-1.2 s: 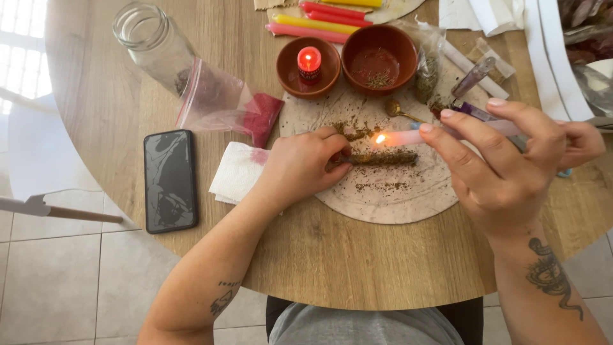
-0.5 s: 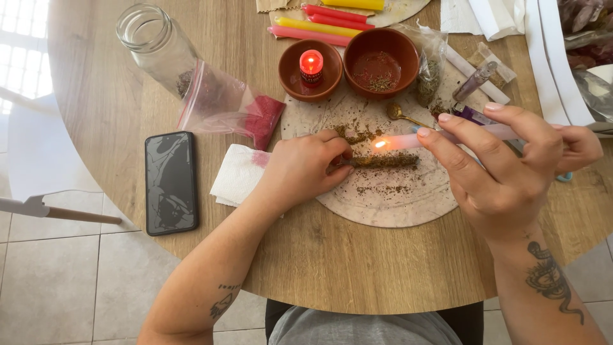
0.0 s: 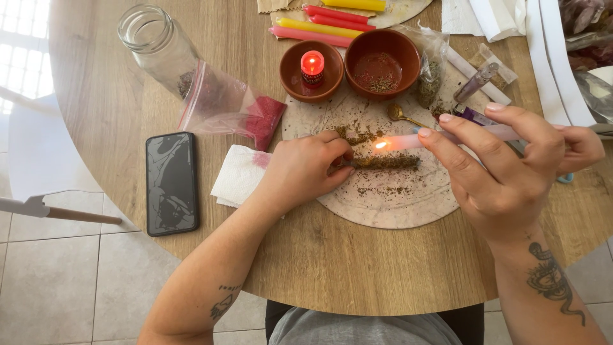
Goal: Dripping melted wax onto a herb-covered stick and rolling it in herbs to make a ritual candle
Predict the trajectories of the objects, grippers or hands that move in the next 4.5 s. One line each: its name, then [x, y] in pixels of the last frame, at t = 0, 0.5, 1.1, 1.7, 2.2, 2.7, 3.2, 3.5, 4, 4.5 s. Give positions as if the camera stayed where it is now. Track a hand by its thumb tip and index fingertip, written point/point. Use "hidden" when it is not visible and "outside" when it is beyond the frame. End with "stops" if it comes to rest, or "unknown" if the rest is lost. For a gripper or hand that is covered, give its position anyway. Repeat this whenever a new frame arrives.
right hand: [433, 134]/[427, 133] [430, 128]/[423, 132] [428, 129]/[421, 132] [428, 125]/[420, 131] [431, 126]/[419, 131] [418, 126]/[416, 131] [420, 126]/[416, 129] [431, 121]/[415, 125] [430, 119]/[413, 125] [426, 120]/[411, 124]

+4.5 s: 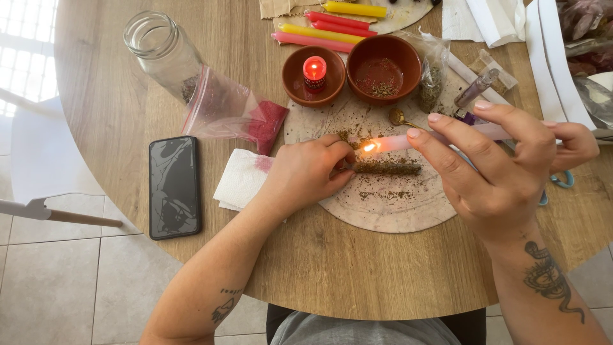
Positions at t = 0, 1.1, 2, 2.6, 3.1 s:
lit pale pink taper candle: [450, 136] [452, 135] [450, 134] [451, 136] [468, 135]
right hand: [427, 125]/[413, 129] [420, 125]/[412, 135] [428, 123]/[409, 133] [419, 126]/[410, 133] [439, 127]/[428, 127]

